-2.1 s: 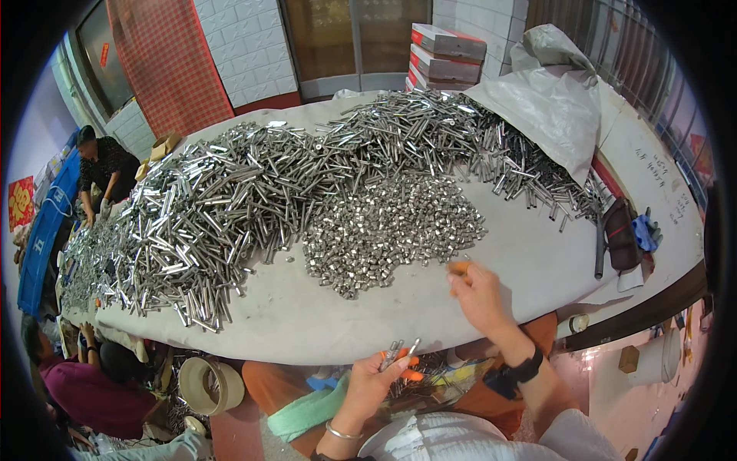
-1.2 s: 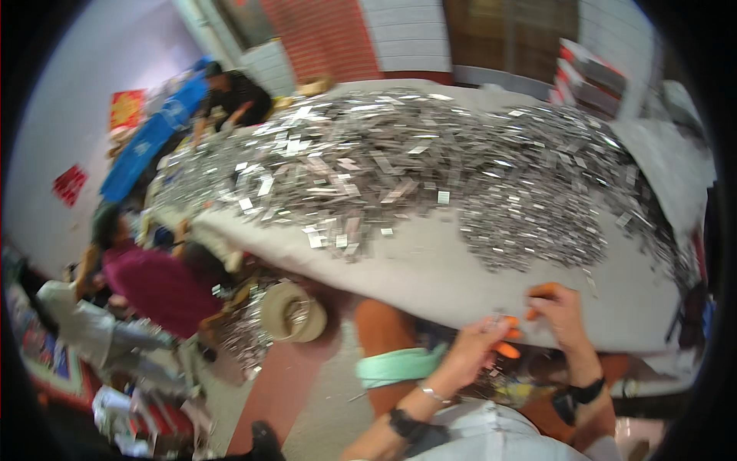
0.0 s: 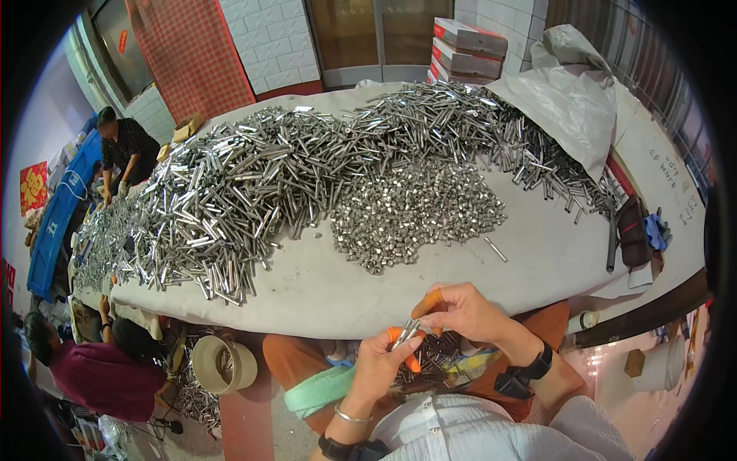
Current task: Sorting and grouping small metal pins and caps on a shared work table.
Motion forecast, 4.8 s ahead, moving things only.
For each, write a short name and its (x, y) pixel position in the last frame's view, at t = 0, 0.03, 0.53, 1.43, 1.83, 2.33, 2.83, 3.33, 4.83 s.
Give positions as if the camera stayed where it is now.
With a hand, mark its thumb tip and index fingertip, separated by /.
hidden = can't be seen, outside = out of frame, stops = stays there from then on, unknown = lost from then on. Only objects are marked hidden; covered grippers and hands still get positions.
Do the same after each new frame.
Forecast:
small bunch of steel tubes: (405, 335) (405, 335) (408, 338) (398, 334) (397, 335) (375, 326) (370, 331) (357, 331) (387, 339)
small steel cap: hidden hidden (422, 322) (421, 317) (417, 316) (404, 321) (395, 334) (395, 332) hidden
left hand: (418, 342)/(421, 339) (417, 342)/(420, 338) (420, 342)/(419, 344) (411, 339)/(414, 332) (409, 341)/(410, 334) (393, 329)/(393, 322) (387, 333)/(387, 329) (372, 337)/(376, 331) (397, 341)/(396, 342)
right hand: (426, 323)/(418, 319) (425, 324)/(418, 320) (424, 324)/(416, 318) (430, 311)/(420, 307) (426, 311)/(415, 310) (413, 319)/(406, 314) (402, 330)/(397, 327) (401, 326)/(395, 323) (402, 316)/(407, 317)

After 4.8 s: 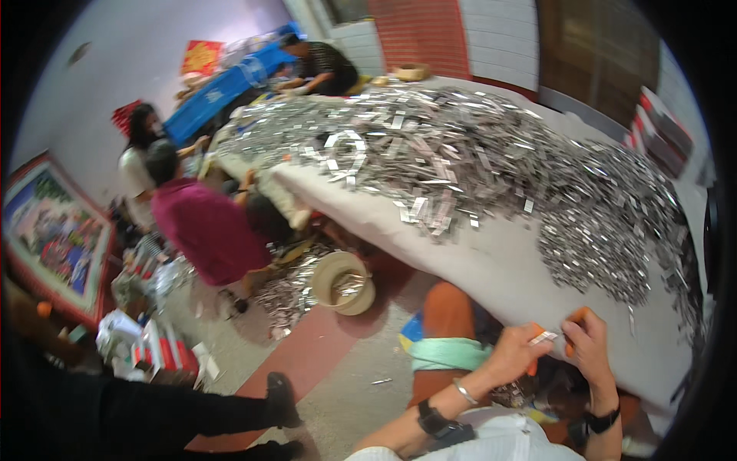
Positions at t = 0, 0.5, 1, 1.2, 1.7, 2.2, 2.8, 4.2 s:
left hand: (546, 344)/(542, 346) (537, 349)/(537, 350) (539, 350)/(538, 353) (540, 349)/(540, 351) (544, 347)/(546, 347) (548, 345)/(551, 345) (551, 349)/(550, 339) (535, 334)/(537, 338)
right hand: (565, 325)/(566, 327) (554, 330)/(552, 332) (559, 324)/(553, 338) (557, 332)/(551, 345) (581, 325)/(566, 317) (578, 329)/(566, 321) (569, 332)/(566, 334) (557, 319)/(554, 314)

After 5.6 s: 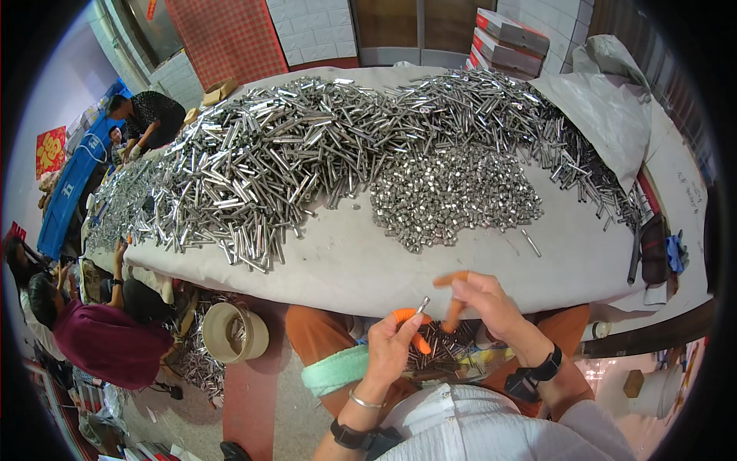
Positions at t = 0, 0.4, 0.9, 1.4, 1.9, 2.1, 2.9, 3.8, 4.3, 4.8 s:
handful of steel tubes: hidden hidden hidden hidden hidden hidden hidden (283, 238) (366, 231) (370, 234)
steel tube: (531, 242) (531, 242) (531, 242) (531, 242) (531, 242) (528, 235) (547, 219) stops
left hand: (421, 316)/(426, 318) (423, 317)/(429, 318) (426, 317)/(432, 318) (428, 320)/(437, 322) (442, 326)/(440, 316) (428, 312)/(430, 306) (325, 298)/(330, 291) (294, 250)/(278, 241) (372, 245)/(357, 232) (359, 243)/(350, 233)
right hand: (456, 277)/(441, 284) (454, 284)/(437, 278) (438, 300)/(431, 298) (433, 303)/(437, 303) (488, 249)/(495, 245) (532, 243)/(538, 236) (323, 252)/(324, 236) (484, 252)/(483, 243) (482, 262)/(482, 253) (453, 269)/(452, 262)

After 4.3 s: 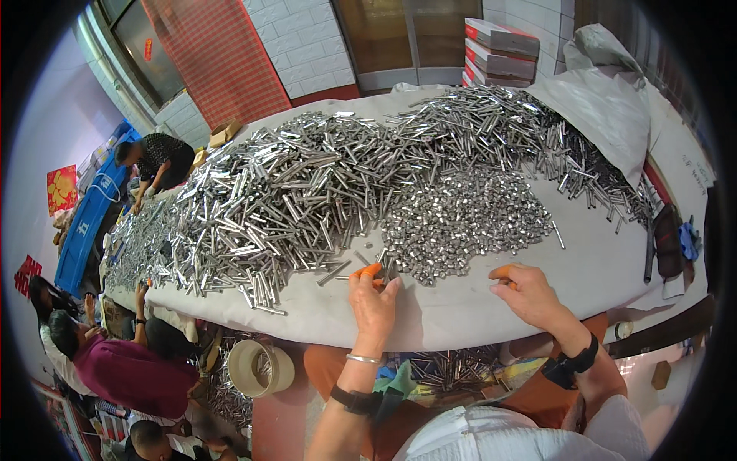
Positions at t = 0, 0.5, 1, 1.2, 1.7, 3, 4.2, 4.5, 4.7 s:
handful of steel tubes: (381, 267) (386, 270) (361, 272) (387, 267) (388, 264) (442, 340) (375, 329) (378, 327) (370, 330)
steel tube: hidden hidden hidden hidden hidden hidden (394, 290) (390, 326) hidden
left hand: (388, 281)/(373, 269) (375, 279)/(366, 271) (370, 274)/(351, 267) (395, 276)/(378, 265) (394, 279)/(381, 278) (447, 347)/(459, 344) (389, 329)/(395, 324) (388, 331)/(393, 323) (384, 334)/(390, 324)
right hand: (496, 289)/(496, 279) (468, 298)/(468, 291) (474, 301)/(474, 293) (475, 302)/(475, 295) (480, 304)/(479, 296) (461, 322)/(459, 321) (412, 313)/(406, 307) (405, 335)/(402, 323) (391, 300)/(387, 279)

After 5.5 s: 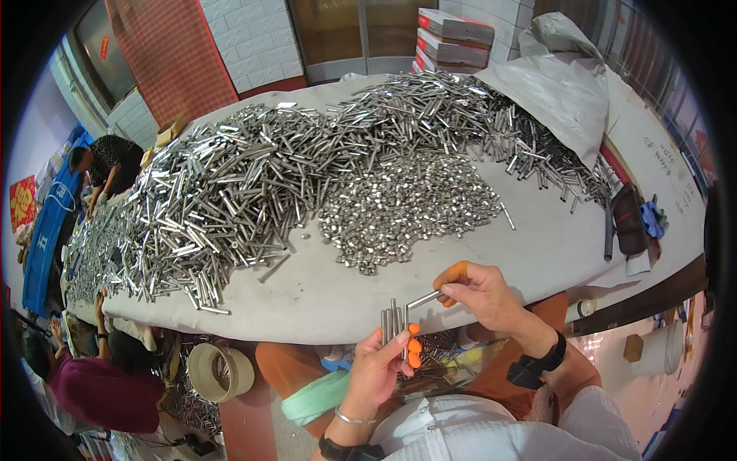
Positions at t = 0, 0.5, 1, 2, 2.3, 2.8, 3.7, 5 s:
handful of steel tubes: (391, 324) (422, 332) (407, 316) (407, 315) (400, 315) (405, 317) (411, 320) (402, 321)
steel tube: (424, 300) (470, 317) (442, 318) (444, 312) (438, 311) (443, 315) (446, 317) (438, 316)
small steel cap: hidden hidden hidden hidden hidden (482, 230) (445, 303) (436, 307)
left hand: (403, 333)/(411, 328) (434, 344)/(437, 338) (422, 326)/(422, 324) (425, 326)/(425, 322) (418, 326)/(418, 320) (422, 328)/(422, 321) (430, 330)/(428, 325) (423, 330)/(421, 325)
right hand: (446, 288)/(438, 285) (465, 293)/(462, 294) (463, 242)/(465, 240) (496, 254)/(493, 252) (570, 265)/(568, 259) (483, 238)/(488, 234) (451, 302)/(445, 296) (475, 279)/(451, 275)

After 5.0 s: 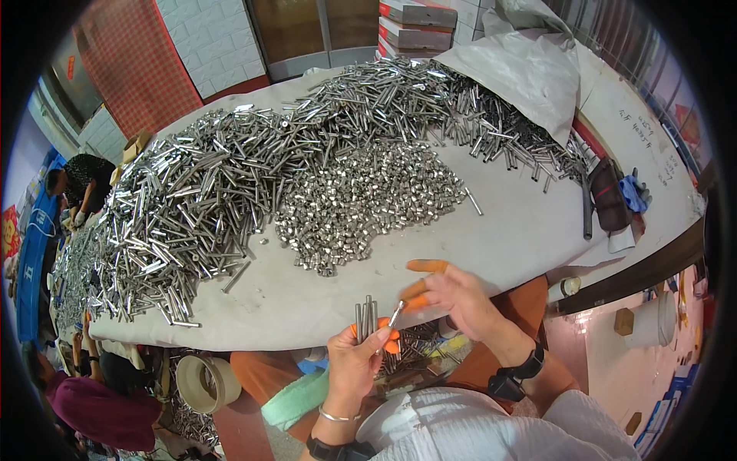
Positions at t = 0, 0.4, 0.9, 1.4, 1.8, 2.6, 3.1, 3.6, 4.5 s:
handful of steel tubes: (366, 320) (370, 317) (377, 317) (386, 313) (385, 306) (390, 307) (373, 297) (332, 297) hidden
steel tube: (394, 318) (400, 315) (408, 325) hidden hidden hidden hidden hidden hidden
small steel cap: (401, 304) (406, 302) (420, 313) hidden hidden hidden hidden hidden hidden
steel tube: (474, 201) (474, 201) (471, 199) (469, 198) (445, 226) (414, 263) (397, 290) (357, 288) hidden
left hand: (388, 329)/(387, 323) (393, 328)/(393, 324) (393, 325)/(398, 323) (394, 321)/(403, 322) (397, 314)/(405, 315) (407, 319)/(412, 314) (389, 306)/(392, 303) (346, 304)/(351, 303) (325, 285)/(329, 299)
right hand: (437, 273)/(414, 269) (439, 275)/(422, 264) (463, 208)/(466, 202) (476, 206)/(480, 202) (452, 234)/(447, 229) (419, 270)/(412, 241) (417, 247)/(416, 242) (510, 69)/(509, 78) (642, 253)/(638, 253)

